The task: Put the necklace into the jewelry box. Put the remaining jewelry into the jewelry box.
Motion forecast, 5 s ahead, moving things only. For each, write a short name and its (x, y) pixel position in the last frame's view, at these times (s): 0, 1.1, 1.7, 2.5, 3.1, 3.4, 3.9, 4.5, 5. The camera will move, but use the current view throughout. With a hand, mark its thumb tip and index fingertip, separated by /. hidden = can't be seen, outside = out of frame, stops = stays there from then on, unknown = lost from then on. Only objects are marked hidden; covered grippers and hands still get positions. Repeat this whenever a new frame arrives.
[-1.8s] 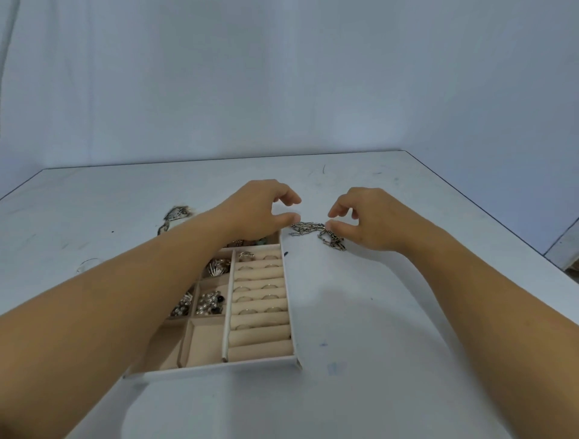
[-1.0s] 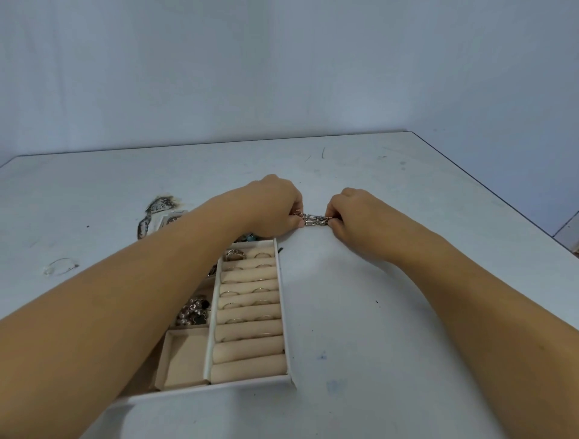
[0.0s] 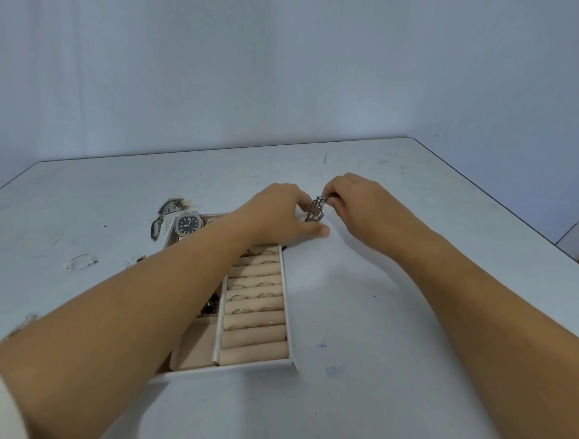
chunky silver chain necklace: (316, 208) (227, 213) (225, 234) (216, 237) (222, 236) (225, 235) (230, 235) stops
thin wire hoop earring: (81, 262) (81, 262) (81, 262) (81, 262) (81, 262) (81, 262) (55, 275) (0, 312) (44, 305)
thin silver ring: hidden hidden hidden (65, 328) (65, 328) (65, 328) (65, 328) (65, 330) (114, 296)
left hand: (329, 226)/(315, 218) (202, 217)/(208, 220) (206, 234)/(212, 224) (182, 234)/(197, 217) (68, 245)/(79, 235) (61, 264)/(75, 235) (56, 281)/(56, 271) outside/(0, 295) (37, 302)/(39, 291)
right hand: (329, 194)/(325, 195) (254, 204)/(251, 203) (250, 225)/(245, 222) (238, 227)/(237, 227) (140, 238)/(148, 235) (103, 268)/(111, 256) (43, 315)/(57, 295) (53, 336)/(73, 320) (107, 287)/(104, 287)

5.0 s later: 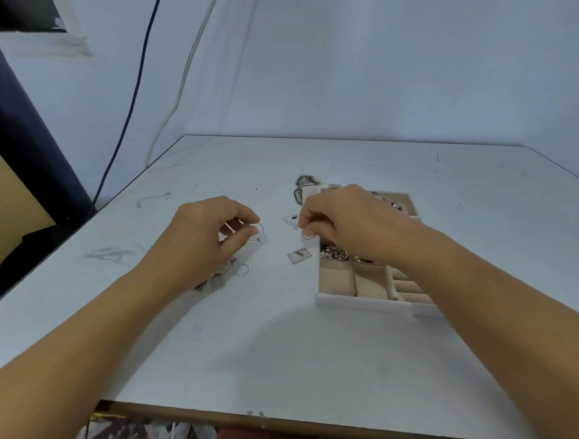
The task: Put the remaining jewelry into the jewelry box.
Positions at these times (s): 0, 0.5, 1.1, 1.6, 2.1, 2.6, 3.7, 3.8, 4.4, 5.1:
thin wire hoop earring: (256, 233) (340, 236) hidden hidden hidden hidden hidden hidden hidden hidden
thin silver ring: (308, 234) (391, 235) (409, 235) (415, 236) (427, 260) (411, 289) hidden hidden hidden hidden
dangling earring with black bead: (221, 256) (221, 256) (221, 256) (221, 256) (221, 256) (221, 256) (221, 256) (221, 256) (231, 254) (247, 235)
left hand: (255, 229)/(258, 221) (337, 236)/(348, 233) (381, 238)/(396, 232) (406, 278)/(380, 222) (410, 287)/(384, 226) (407, 289)/(383, 227) (201, 266)/(203, 251) (201, 269)/(204, 254) (207, 264)/(212, 256) (222, 265)/(222, 261)
right hand: (304, 226)/(299, 227) (393, 230)/(389, 230) (410, 233)/(407, 230) (416, 231)/(412, 230) (426, 258)/(425, 258) (416, 283)/(411, 285) (240, 268)/(240, 258) (232, 263)/(233, 258) (230, 243)/(231, 246) (247, 221)/(244, 223)

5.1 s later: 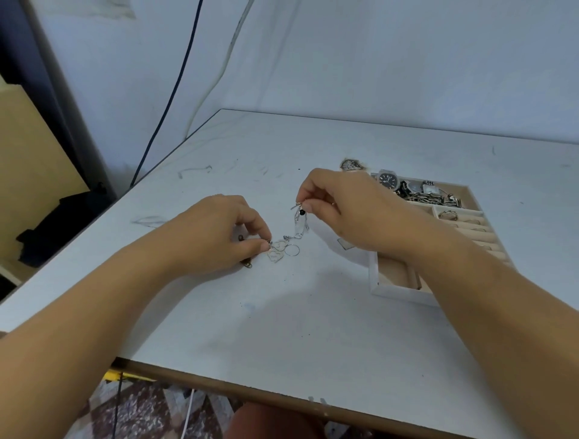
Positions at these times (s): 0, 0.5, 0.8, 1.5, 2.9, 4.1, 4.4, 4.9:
dangling earring with black bead: (301, 215) (303, 210) (322, 196) (438, 202) (448, 226) hidden hidden hidden
small silver earring: (271, 244) (277, 215) (300, 199) (403, 228) hidden hidden hidden hidden
left hand: (271, 244)/(271, 240) (270, 213)/(278, 209) (293, 196)/(304, 192) (394, 222)/(410, 220) (434, 272)/(406, 212) (274, 250)/(273, 233) (280, 256)/(277, 243) (282, 251)/(275, 249)
right hand: (304, 200)/(299, 202) (308, 201)/(300, 196) (325, 179)/(319, 178) (444, 191)/(441, 187) (451, 217)/(448, 213) (306, 224)/(296, 214) (289, 225)/(286, 221) (291, 230)/(306, 227)

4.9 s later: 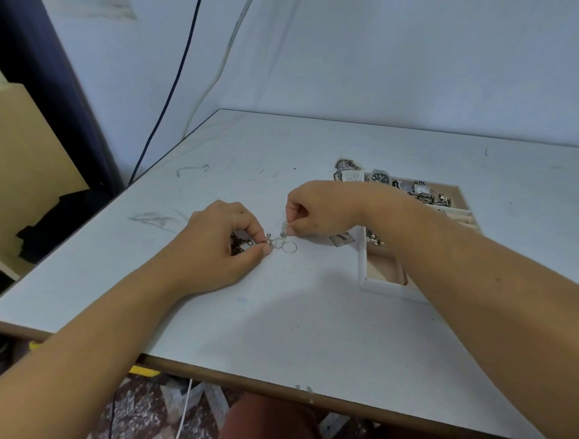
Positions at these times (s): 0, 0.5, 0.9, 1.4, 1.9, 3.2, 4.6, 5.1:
thin silver ring: (289, 247) (289, 247) (289, 247) (289, 247) (289, 247) (289, 247) (308, 232) (322, 227)
silver openwork drop earring: (287, 227) (312, 199) (400, 215) (434, 225) (410, 238) hidden hidden hidden
silver openwork drop earring: (269, 242) (279, 228) (358, 230) (388, 263) (384, 272) stops
silver openwork drop earring: (279, 242) (279, 242) (279, 242) (279, 242) (279, 242) (279, 242) (279, 242) (298, 228)
left hand: (274, 248)/(268, 245) (278, 223)/(278, 229) (360, 226)/(356, 229) (388, 257)/(385, 264) (398, 281)/(387, 228) (247, 247)/(248, 227) (287, 234)/(288, 220) (303, 233)/(302, 229)
right hand: (284, 227)/(300, 225) (314, 197)/(304, 194) (403, 217)/(393, 214) (431, 227)/(426, 220) (414, 239)/(409, 231) (290, 237)/(280, 228) (305, 230)/(307, 223) (321, 220)/(319, 220)

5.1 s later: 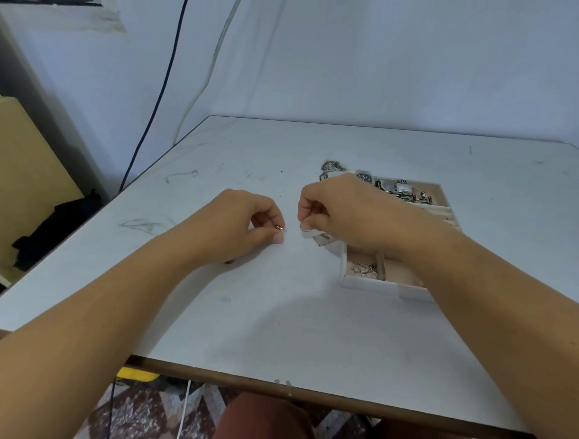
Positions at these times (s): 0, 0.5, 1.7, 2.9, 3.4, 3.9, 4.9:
thin silver ring: (303, 227) (412, 237) (459, 263) hidden hidden hidden hidden
silver openwork drop earring: (280, 229) (388, 233) hidden hidden hidden hidden hidden
silver hoop jewelry cluster: (198, 239) (198, 239) (198, 239) (198, 239) (198, 239) (206, 236) (320, 204)
gold chain jewelry: (225, 249) (225, 249) (225, 249) (225, 249) (225, 249) (230, 248) (358, 203)
left hand: (286, 234)/(284, 229) (374, 232)/(377, 227) (397, 268)/(387, 228) (305, 220)/(303, 206) (196, 241)/(203, 223) (205, 236)/(210, 232) (316, 199)/(322, 195)
right hand: (302, 220)/(301, 221) (414, 236)/(414, 236) (459, 262)/(455, 261) (340, 243)/(332, 236) (231, 246)/(219, 234) (231, 245)/(237, 245) (363, 195)/(352, 192)

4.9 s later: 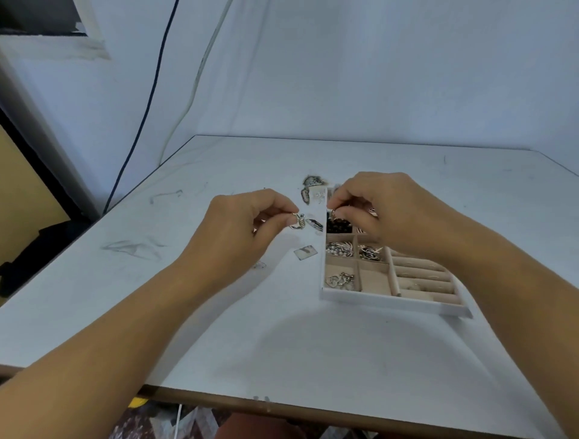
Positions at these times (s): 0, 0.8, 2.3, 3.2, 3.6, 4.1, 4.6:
silver hoop jewelry cluster: (296, 221) (346, 252) (327, 247) (345, 276) (345, 276) (345, 276) hidden
gold chain jewelry: (333, 217) (380, 247) (342, 275) (356, 241) (357, 252) (346, 273) hidden
left hand: (292, 216)/(297, 212) (337, 246)/(345, 239) (322, 240)/(325, 234) (343, 259)/(349, 248) (341, 261)/(337, 234) (344, 281)/(340, 237) (270, 287)/(269, 236)
right hand: (337, 210)/(327, 207) (385, 243)/(376, 236) (338, 267)/(336, 259) (366, 225)/(357, 221) (358, 242)/(351, 234) (346, 263)/(336, 258) (326, 260)/(313, 253)

